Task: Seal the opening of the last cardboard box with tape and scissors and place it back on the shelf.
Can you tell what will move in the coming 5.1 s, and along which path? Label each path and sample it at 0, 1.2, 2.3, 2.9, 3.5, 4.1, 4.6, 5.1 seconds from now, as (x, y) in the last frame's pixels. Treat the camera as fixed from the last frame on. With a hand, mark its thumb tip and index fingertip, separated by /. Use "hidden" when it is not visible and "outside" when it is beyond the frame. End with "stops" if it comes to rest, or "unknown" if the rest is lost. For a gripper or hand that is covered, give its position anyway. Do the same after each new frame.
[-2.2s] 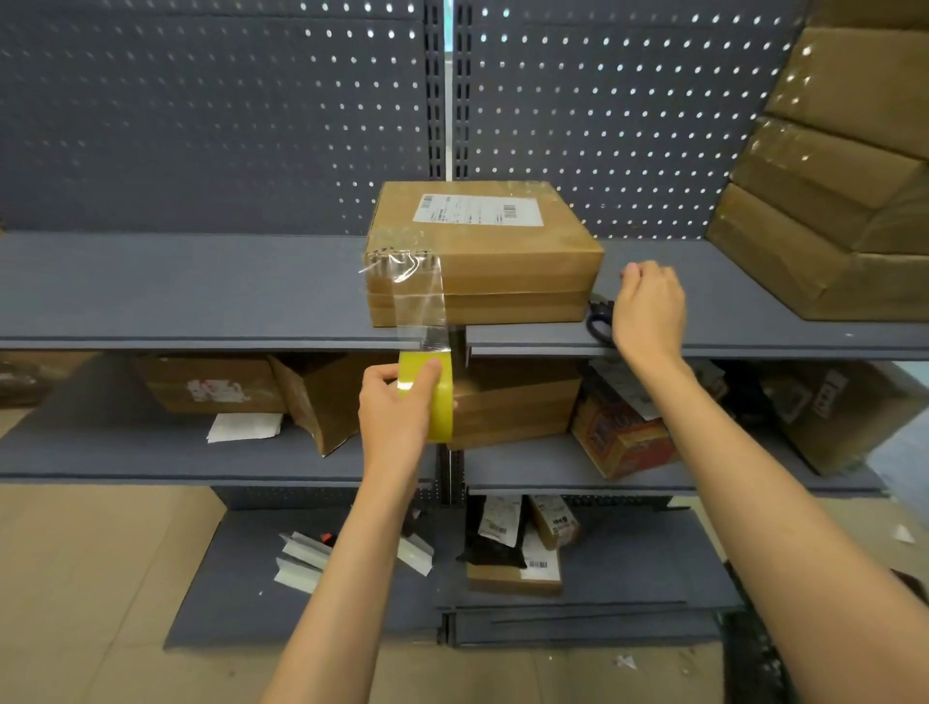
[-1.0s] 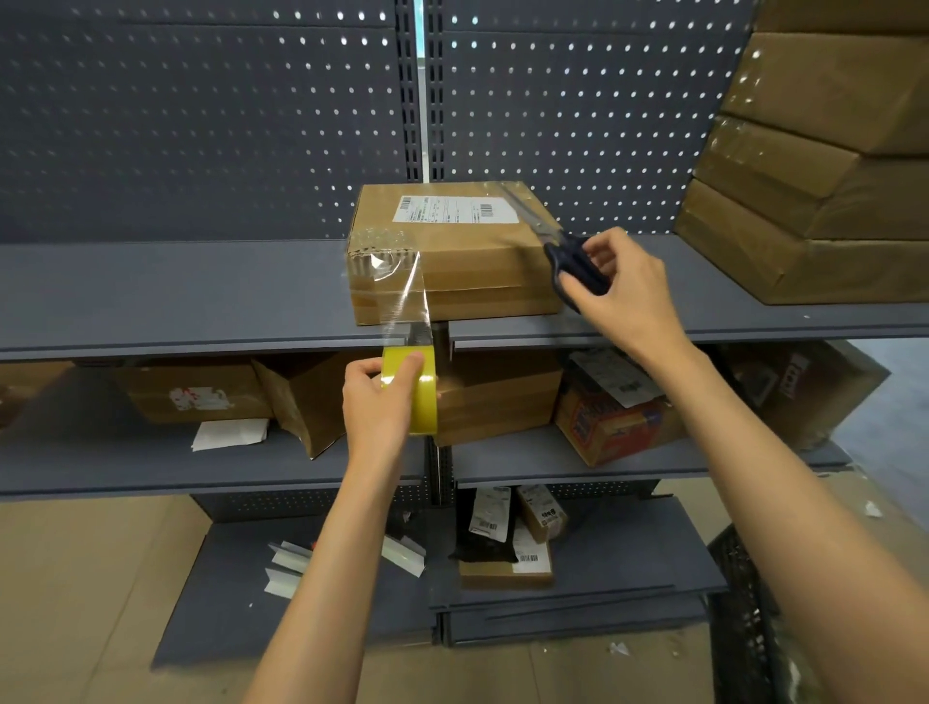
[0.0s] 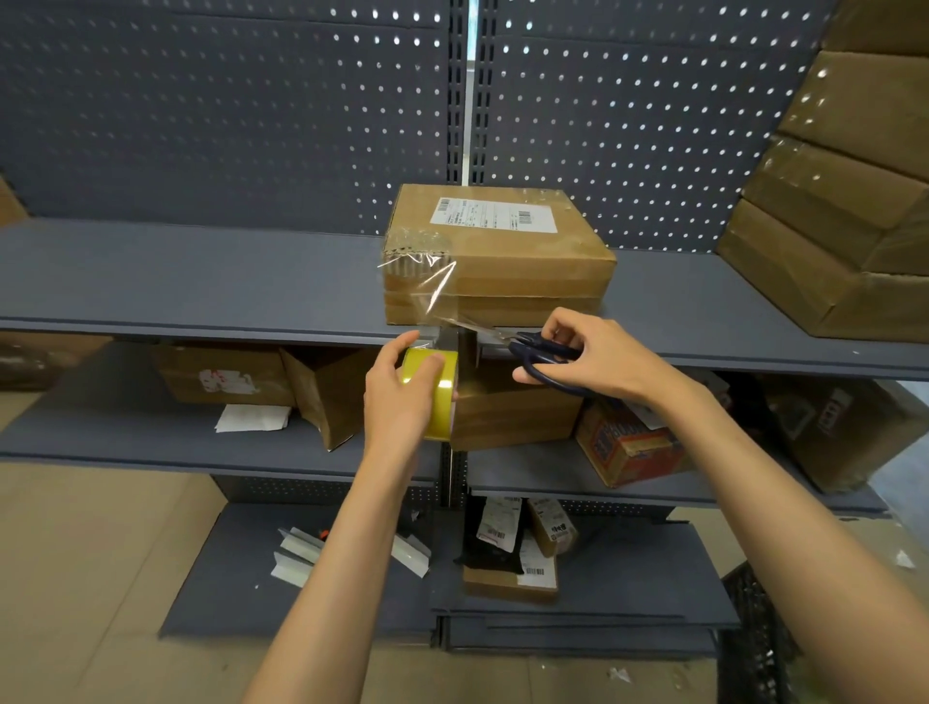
yellow tape roll: (431, 393) (428, 389) (432, 383) (471, 385) (492, 372) (443, 251) (248, 232) (204, 266)
dark-handled scissors: (515, 341) (494, 329) (503, 321) (654, 302) (635, 306) (636, 317) stops
left hand: (439, 351)/(421, 325) (435, 347)/(429, 321) (431, 341)/(428, 320) (477, 342)/(462, 307) (514, 332)/(480, 310) (479, 242)/(455, 198) (268, 237)/(249, 198) (224, 267)/(214, 242)
right hand: (515, 370)/(543, 348) (502, 352)/(522, 344) (497, 351)/(516, 334) (657, 317)/(672, 316) (651, 309)/(662, 315) (637, 218)/(637, 215) (432, 168)/(441, 170) (314, 167)/(332, 172)

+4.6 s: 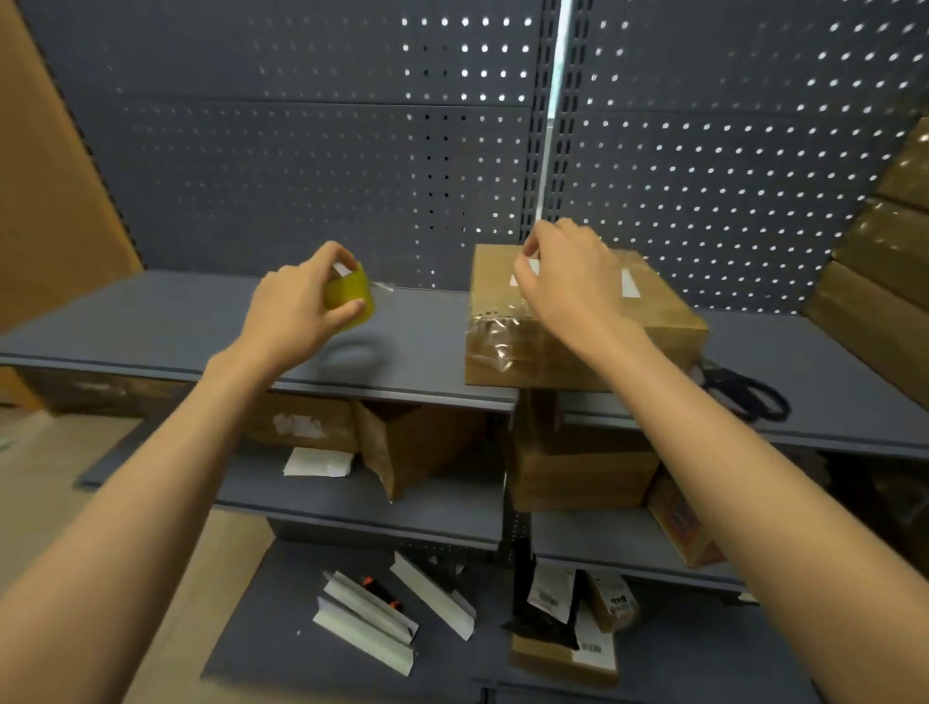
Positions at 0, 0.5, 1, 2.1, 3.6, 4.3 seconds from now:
yellow tape roll: (345, 296) (296, 321) (288, 321) stops
left hand: (365, 302)/(350, 265) (313, 323)/(306, 299) (407, 252)/(420, 240) (505, 323)/(506, 295) (507, 290)/(484, 282) (511, 296)/(511, 295)
right hand: (525, 240)/(531, 240) (408, 236)/(422, 240) (508, 207)/(493, 233) (503, 316)/(513, 294) (518, 305)/(516, 289) (502, 355)/(517, 296)

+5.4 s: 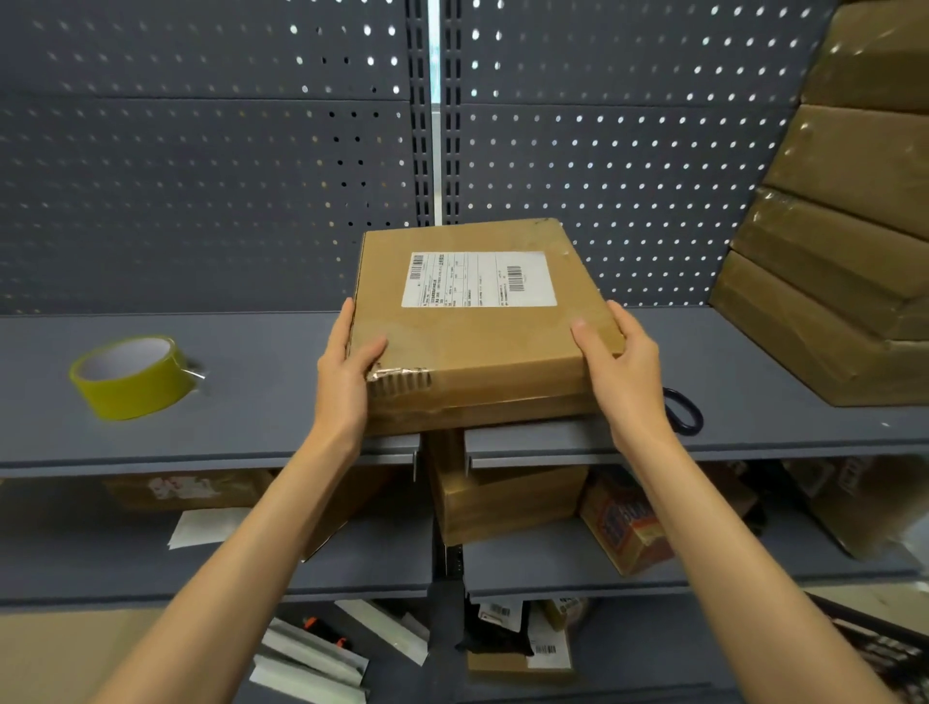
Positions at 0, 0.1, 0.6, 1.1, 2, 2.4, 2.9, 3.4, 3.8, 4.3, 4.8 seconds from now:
cardboard box with white shipping label: (482, 325) (487, 308) (510, 287) (482, 264) (794, 27) outside outside outside outside outside outside
left hand: (379, 331)/(351, 293) (379, 328)/(350, 287) (420, 329)/(372, 283) (364, 327)/(301, 269) (568, 77)/(471, 22) outside unknown
right hand: (578, 313)/(603, 293) (592, 309)/(615, 282) (637, 298)/(653, 265) (629, 300)/(665, 256) outside outside outside outside outside outside outside

